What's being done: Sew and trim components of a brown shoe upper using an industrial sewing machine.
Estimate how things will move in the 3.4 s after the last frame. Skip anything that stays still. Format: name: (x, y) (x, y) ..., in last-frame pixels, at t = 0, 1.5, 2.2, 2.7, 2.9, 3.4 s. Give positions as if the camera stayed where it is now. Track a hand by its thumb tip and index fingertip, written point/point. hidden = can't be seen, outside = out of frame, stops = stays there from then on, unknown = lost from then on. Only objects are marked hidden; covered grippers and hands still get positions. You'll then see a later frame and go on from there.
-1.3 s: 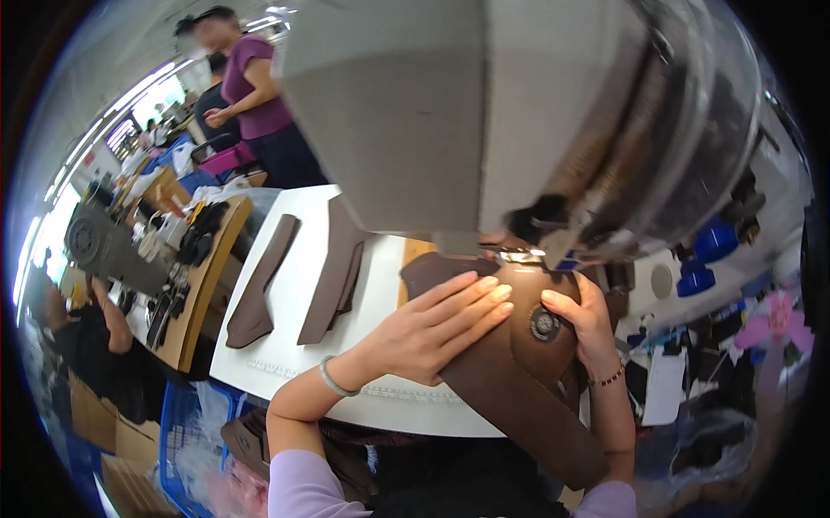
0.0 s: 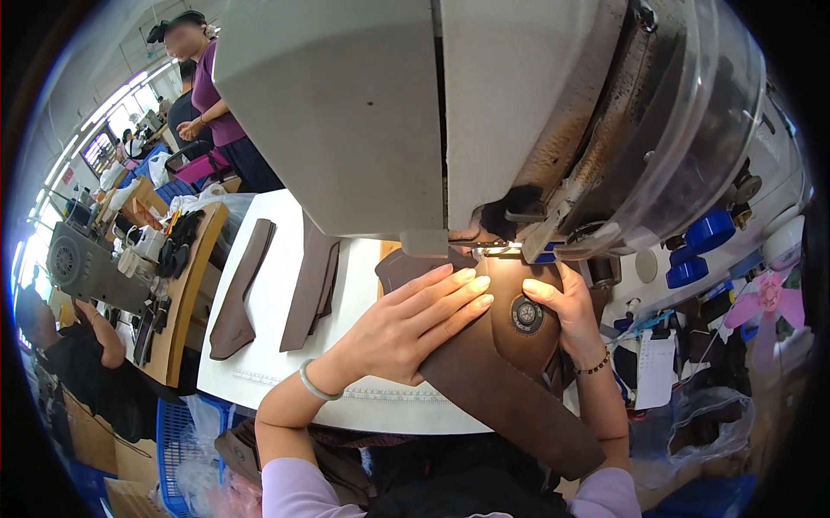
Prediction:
left hand: (453, 358)/(482, 298) (442, 351)/(477, 296) (450, 351)/(459, 330) (451, 350)/(469, 331) (462, 339)/(470, 334) (459, 334)/(468, 332)
right hand: (526, 290)/(523, 271) (521, 291)/(513, 265) (531, 328)/(497, 286) (530, 328)/(498, 287) (532, 329)/(500, 289) (529, 320)/(498, 286)

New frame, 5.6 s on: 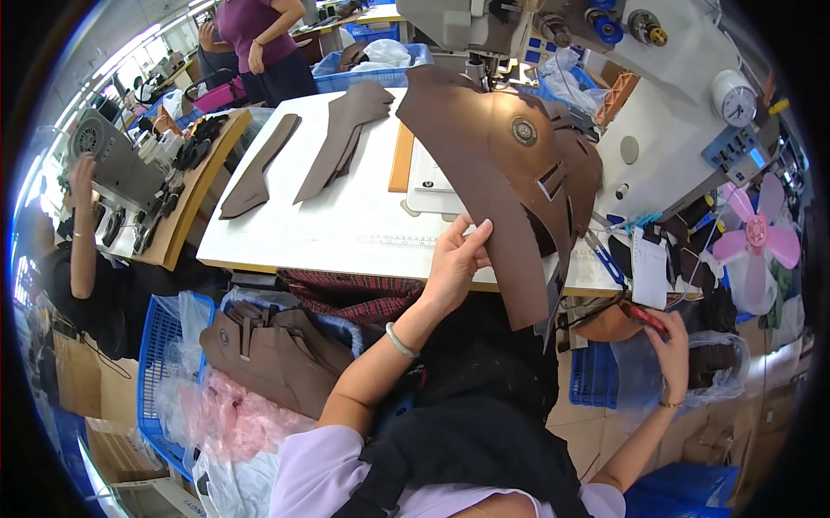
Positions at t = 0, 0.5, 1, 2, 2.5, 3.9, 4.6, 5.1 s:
red-handled scissors: (633, 311) (649, 255) (552, 239) (558, 319) (558, 320) (557, 307) (558, 303) (557, 299)
left hand: (483, 220)/(490, 215) (477, 218)/(491, 214) (519, 268)/(525, 253) (522, 283)/(523, 246) stops
right hand: (650, 330)/(652, 314) (648, 295)/(667, 284) (554, 271)/(556, 254) (540, 334)/(541, 341) (542, 326)/(537, 343) (541, 319)/(534, 330) (541, 317)/(535, 321) (542, 312)/(539, 319)

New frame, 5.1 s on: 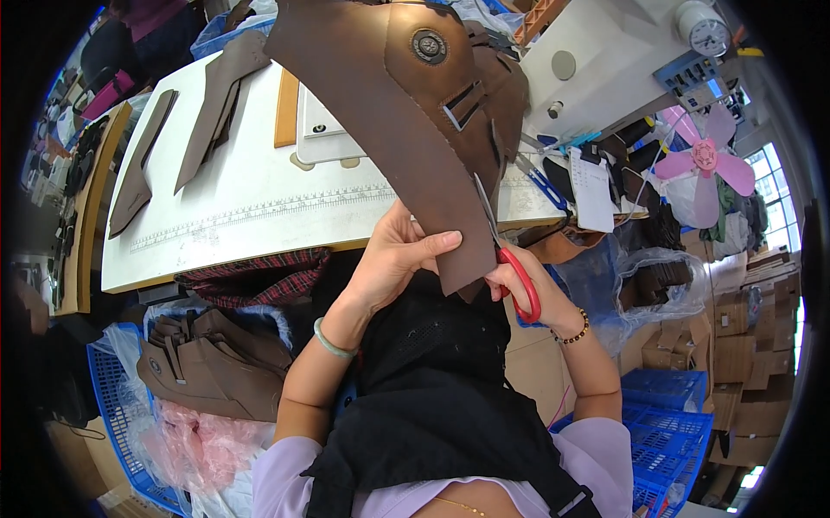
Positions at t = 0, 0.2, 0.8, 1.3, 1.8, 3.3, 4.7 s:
red-handled scissors: (499, 245) (499, 245) (497, 234) (495, 227) (492, 221) (484, 185) (483, 189)
left hand: (455, 232)/(446, 193) (455, 233)/(446, 194) (455, 234)/(446, 195) (454, 235)/(447, 195) (453, 234)/(445, 191) (428, 158)/(432, 145) (433, 158)/(438, 142)
right hand: (484, 265)/(480, 270) (484, 265)/(484, 275) (487, 249)/(490, 265) (482, 241)/(493, 253) (479, 233)/(480, 248) (475, 198)/(477, 219) (473, 203)/(462, 223)

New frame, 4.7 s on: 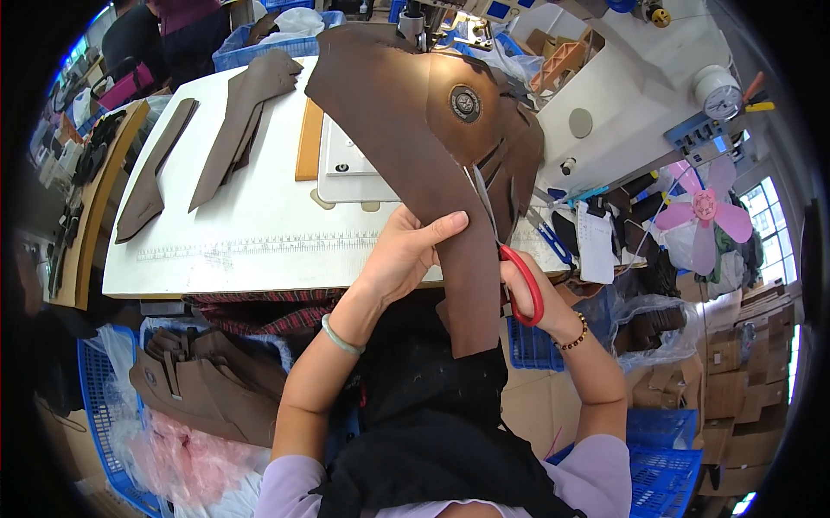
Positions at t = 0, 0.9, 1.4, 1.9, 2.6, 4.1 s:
red-handled scissors: (501, 246) (502, 241) (499, 231) (498, 224) (494, 216) (472, 197)
left hand: (458, 214)/(462, 196) (456, 213)/(460, 195) (456, 215)/(462, 195) (455, 214)/(461, 197) (422, 162)/(427, 151) (401, 161)/(414, 153)
right hand: (491, 260)/(477, 276) (492, 258)/(497, 278) (494, 247)/(492, 264) (491, 238)/(493, 256) (488, 232)/(494, 253) (468, 202)/(471, 243)

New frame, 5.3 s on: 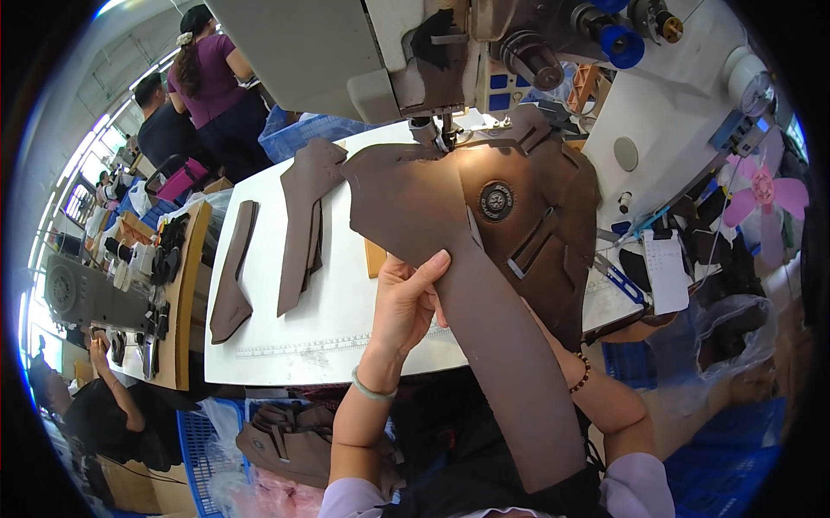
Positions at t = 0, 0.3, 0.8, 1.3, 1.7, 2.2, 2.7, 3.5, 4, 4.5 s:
red-handled scissors: (475, 233) (476, 227) (470, 225) (497, 242) (702, 307) (685, 345) hidden hidden hidden hidden
left hand: (436, 251)/(444, 238) (443, 255)/(449, 240) (432, 252)/(443, 245) (432, 251)/(450, 250) (434, 261)/(443, 256) (432, 272)/(436, 262) (443, 276)/(444, 268) (426, 240)/(449, 196) (433, 243)/(436, 187) (430, 256)/(446, 209)
right hand: (477, 314)/(465, 317) (469, 322)/(469, 326) (462, 311)/(454, 304) (466, 323)/(457, 331) (695, 299)/(686, 287) (686, 346)/(700, 342) (669, 306)/(672, 304) (712, 314)/(713, 307) (516, 225)/(494, 194) (525, 215)/(489, 180)

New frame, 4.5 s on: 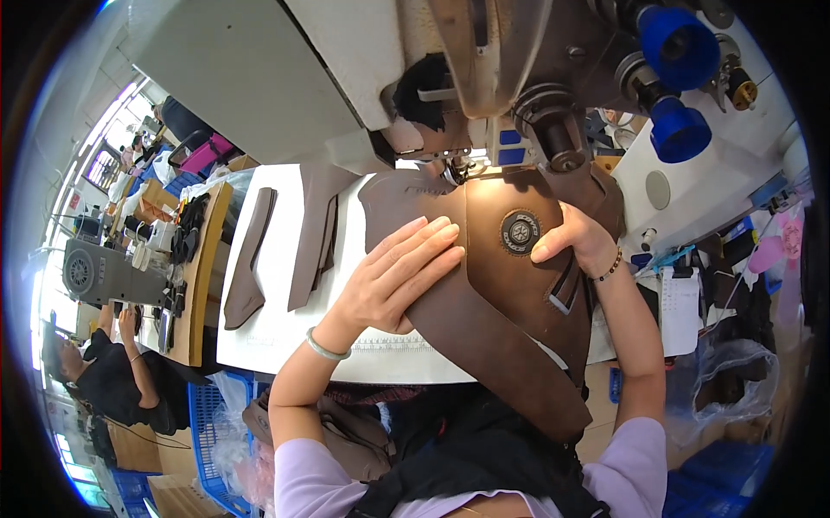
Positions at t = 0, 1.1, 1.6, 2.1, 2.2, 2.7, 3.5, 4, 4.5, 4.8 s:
brown leather shoe upper with round emblem: (482, 275) (483, 278) (494, 274) (494, 272) (492, 271) (490, 260) (502, 247) (497, 240) stops
left hand: (430, 285)/(450, 242) (445, 273)/(455, 259) (462, 267)/(466, 265) (460, 265)/(462, 262) (460, 269)/(464, 262) (459, 259)/(461, 249) (451, 235)/(456, 210) (432, 226)/(436, 206) (444, 270)/(464, 234) (438, 277)/(460, 232)
right hand: (535, 251)/(504, 204) (532, 263)/(499, 223) (540, 247)/(514, 211) (540, 217)/(530, 212) (540, 220)/(531, 212) (536, 208)/(526, 193) (533, 181)/(544, 162) (539, 206)/(523, 153) (541, 199)/(527, 185) (541, 201)/(521, 175)

